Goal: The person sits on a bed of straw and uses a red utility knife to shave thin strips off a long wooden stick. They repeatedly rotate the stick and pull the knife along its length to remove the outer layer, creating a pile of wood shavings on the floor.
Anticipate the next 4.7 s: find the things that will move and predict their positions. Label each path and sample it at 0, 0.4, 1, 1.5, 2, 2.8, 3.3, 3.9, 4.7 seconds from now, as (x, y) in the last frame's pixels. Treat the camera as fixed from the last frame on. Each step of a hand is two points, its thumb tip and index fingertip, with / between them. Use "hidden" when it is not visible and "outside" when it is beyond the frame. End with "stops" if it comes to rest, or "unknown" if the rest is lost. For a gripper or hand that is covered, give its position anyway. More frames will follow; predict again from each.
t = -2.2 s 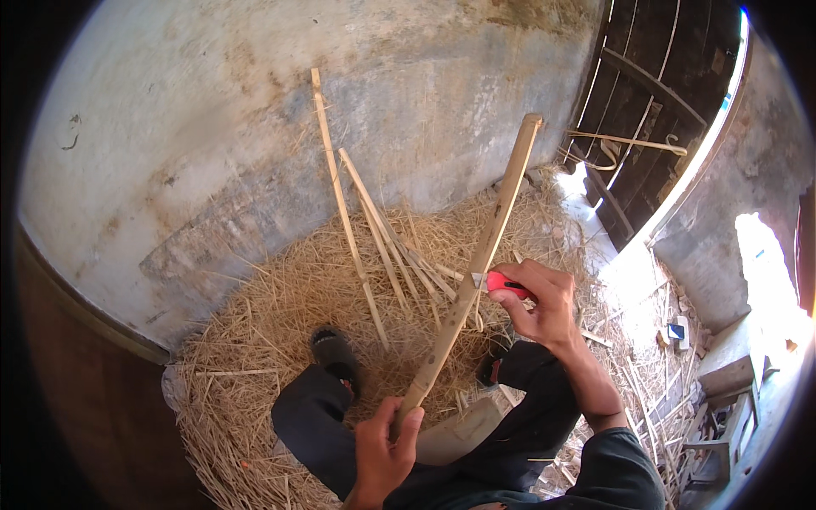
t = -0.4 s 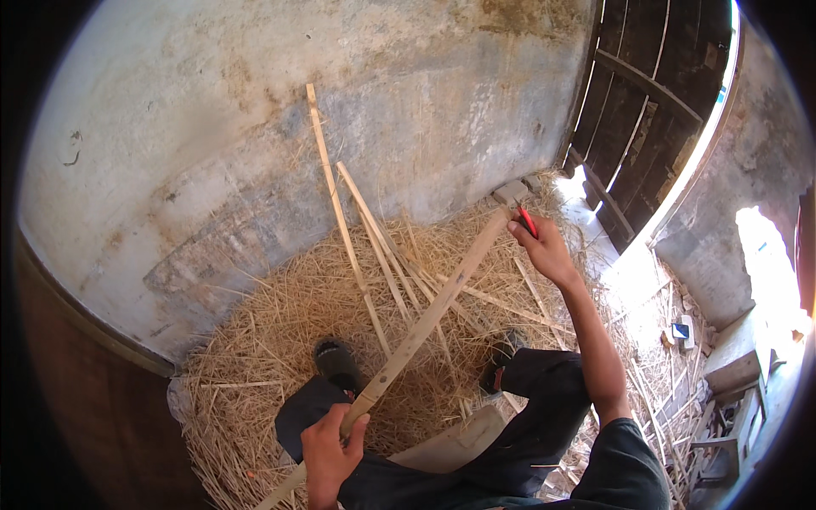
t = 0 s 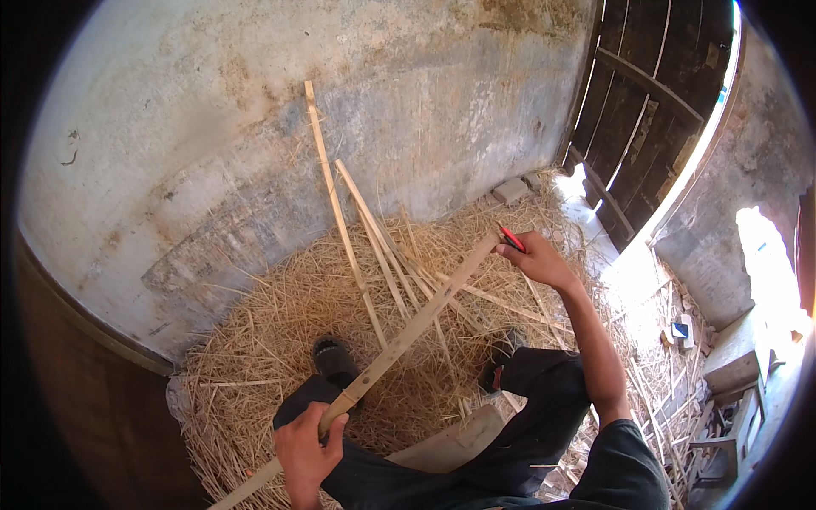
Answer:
long split bamboo stick: (388, 357) (384, 363) (370, 324) (445, 310) (468, 315) (477, 312) (474, 313) (461, 315) (450, 310)
red utility knife: (511, 240) (514, 243) (549, 212) (514, 283) (527, 270) (529, 269) (525, 274) (487, 341) (468, 339)
left hand: (342, 417)/(330, 415) (338, 420)/(327, 419) (326, 398)/(340, 414) (395, 370)/(421, 393) (421, 392)/(425, 373) (398, 412)/(420, 412) (447, 393)/(434, 366) (434, 379)/(446, 375) (424, 373)/(423, 396)
right hand: (498, 250)/(511, 259) (500, 253)/(501, 259) (531, 206)/(534, 192) (491, 273)/(471, 234) (503, 257)/(489, 230) (502, 272)/(484, 235) (489, 288)/(480, 255) (469, 360)/(477, 327) (459, 353)/(462, 324)

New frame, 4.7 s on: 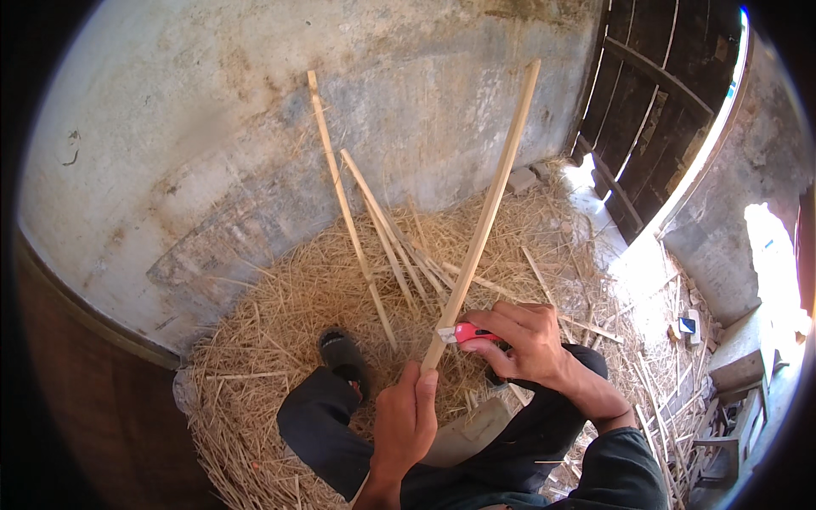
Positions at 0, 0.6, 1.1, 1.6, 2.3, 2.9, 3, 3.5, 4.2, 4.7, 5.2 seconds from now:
long split bamboo stick: (455, 303) (474, 329) (451, 327) (461, 311) (460, 316) (480, 343) (480, 343) (447, 332) (466, 317) (471, 331) (470, 348)
red utility knife: (474, 334) (545, 228) (603, 195) (478, 356) (490, 329) (571, 193) (575, 198) (549, 238) (482, 360) (523, 296) (603, 175)
left hand: (428, 368)/(427, 391) (425, 421)/(421, 438) (399, 428)/(393, 446) (428, 390)/(421, 408) (430, 399)/(421, 412) (426, 444)/(418, 435) (425, 442)/(415, 432) (412, 422)/(404, 434) (436, 402)/(425, 409) (435, 418)/(424, 428) (412, 451)/(406, 443)
right hand: (465, 348)/(468, 319) (537, 229)/(540, 220) (588, 186)/(585, 191) (463, 371)/(468, 345) (475, 342)/(485, 317) (567, 193)/(568, 187) (569, 193)/(569, 188) (546, 242)/(542, 238) (465, 372)/(471, 346) (504, 304)/(509, 286) (607, 174)/(600, 180)

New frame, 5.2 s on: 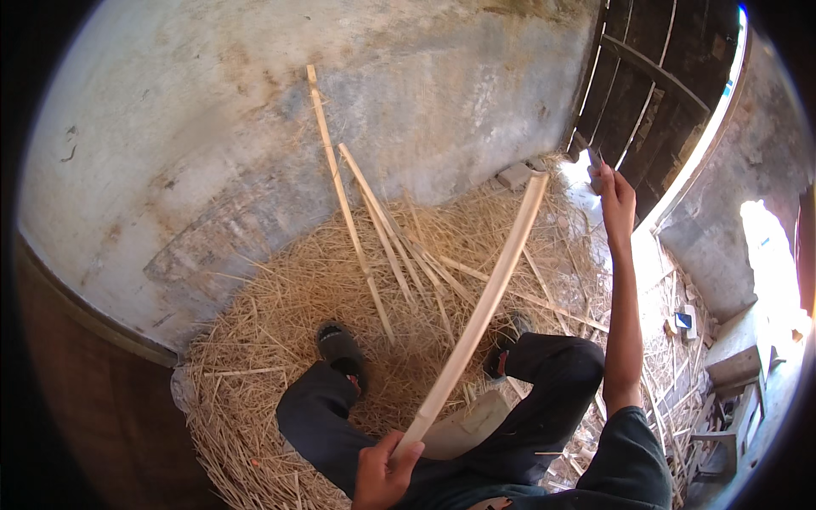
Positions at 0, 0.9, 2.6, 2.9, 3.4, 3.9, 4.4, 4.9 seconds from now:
long split bamboo stick: (469, 339) (455, 305) (455, 308) (456, 307) (461, 327) (478, 342) (446, 337) (452, 337)
red utility knife: (599, 170) (471, 353) (469, 351) (475, 341) (517, 266) (556, 200) (585, 193) (548, 199)
left hand: (413, 444)/(407, 436) (431, 393)/(428, 398) (428, 400)/(427, 402) (429, 404)/(428, 410) (428, 424)/(426, 431) (431, 444)/(428, 444) (409, 433)/(408, 432) (411, 427)/(405, 426)
right hand: (604, 168)/(596, 174) (459, 366)/(464, 340) (458, 364)/(462, 339) (461, 355)/(468, 330) (507, 266)/(511, 255) (549, 200)/(552, 192) (578, 191)/(570, 193) (533, 201)/(541, 193)

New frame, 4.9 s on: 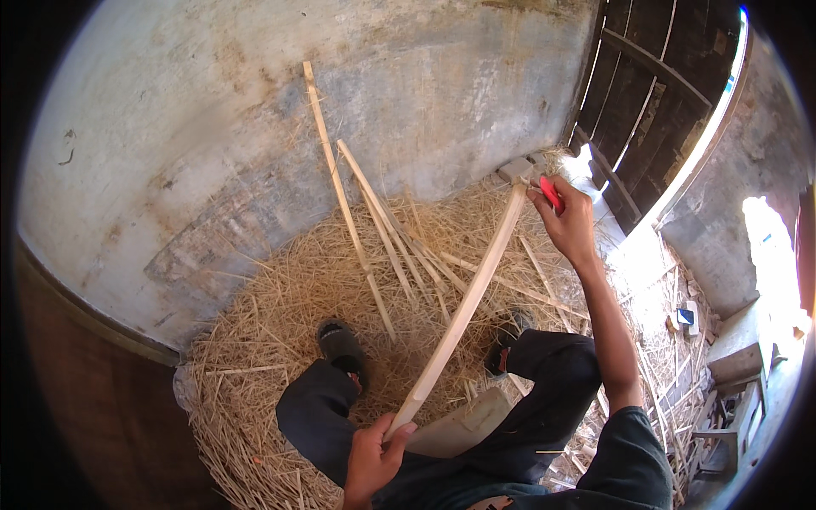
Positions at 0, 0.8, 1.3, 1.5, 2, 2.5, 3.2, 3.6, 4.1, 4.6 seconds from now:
long split bamboo stick: (453, 334) (436, 319) (441, 307) (453, 318) (461, 318) (457, 294) (463, 290) (458, 291) (449, 301) (454, 286)
red utility knife: (549, 194) (559, 203) (549, 233) (526, 263) (529, 259) (490, 324) (470, 337) (465, 337) (510, 292) (462, 340)
left hand: (411, 426)/(406, 424) (406, 400)/(407, 402) (414, 387)/(410, 398) (419, 387)/(416, 387) (416, 371)/(435, 364) (417, 362)/(429, 347) (427, 364)/(430, 344) (424, 368)/(427, 348) (413, 383)/(418, 366) (425, 371)/(421, 349)
right hand: (534, 196)/(542, 188) (539, 200)/(534, 197) (528, 238)/(512, 212) (500, 265)/(482, 242) (501, 256)/(490, 254) (477, 340)/(478, 307) (461, 355)/(468, 322) (460, 349)/(466, 322) (494, 298)/(498, 281) (453, 357)/(460, 325)

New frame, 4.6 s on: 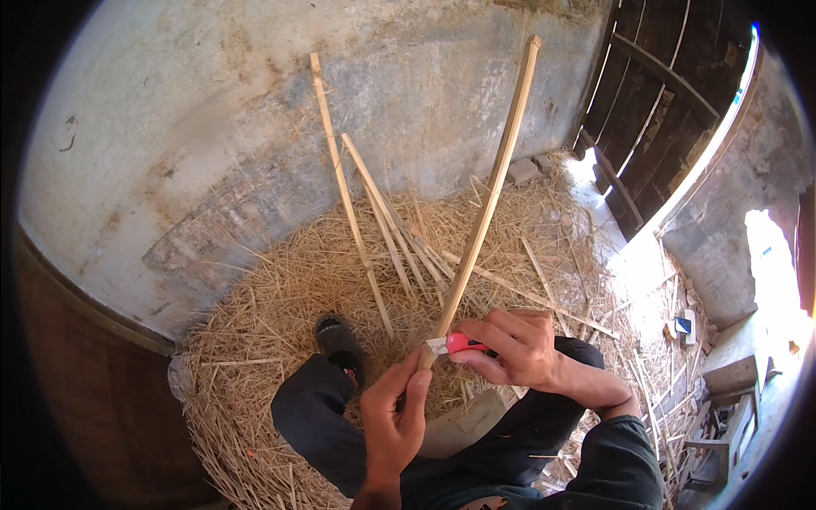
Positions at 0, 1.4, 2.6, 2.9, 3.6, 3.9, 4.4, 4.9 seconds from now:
long split bamboo stick: (458, 288) (473, 331) (442, 343) (437, 338) (429, 286) (445, 289) stops
red utility knife: (464, 343) (560, 224) (555, 216) (564, 214) (456, 345) (455, 345) (462, 341) (463, 338)
left hand: (424, 372)/(422, 350) (410, 423)/(415, 413) (400, 407)/(391, 388) (393, 405)/(386, 388) (399, 376)/(395, 354) (420, 378)/(404, 355) (423, 373)/(410, 352) (423, 382)/(407, 365)
right hand: (454, 360)/(463, 328) (569, 196)/(546, 215) (547, 212)/(547, 209) (550, 211)/(550, 195) (449, 362)/(448, 330) (449, 364)/(448, 330) (454, 357)/(454, 324) (458, 347)/(459, 320)

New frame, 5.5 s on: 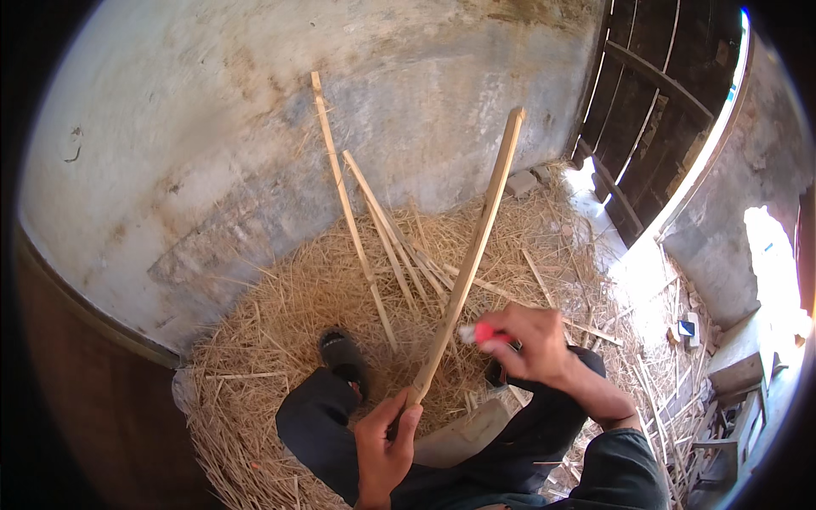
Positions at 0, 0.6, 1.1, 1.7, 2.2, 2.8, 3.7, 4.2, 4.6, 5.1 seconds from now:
long split bamboo stick: (450, 319) (464, 306) (469, 322) (467, 309) (482, 336) (451, 333) (465, 318) (458, 348) (444, 326) (515, 374)
red utility knife: (490, 334) (466, 364) (533, 287) (465, 369) (537, 258) (516, 286) (475, 348) (550, 224) (526, 281) (496, 301)
left hand: (418, 407)/(412, 390) (432, 396)/(427, 375) (421, 413)/(432, 402) (432, 393)/(438, 388) (432, 417)/(439, 422) (409, 408)/(425, 419) (430, 395)/(438, 402) (412, 432)/(420, 442) (402, 406)/(420, 423) (489, 406)/(485, 408)
right hand: (478, 344)/(480, 322) (461, 374)/(462, 349) (521, 294)/(522, 283) (460, 381)/(462, 353) (518, 269)/(520, 256) (502, 294)/(505, 280) (465, 357)/(470, 338) (546, 222)/(545, 219) (523, 296)/(523, 283) (487, 314)/(491, 302)

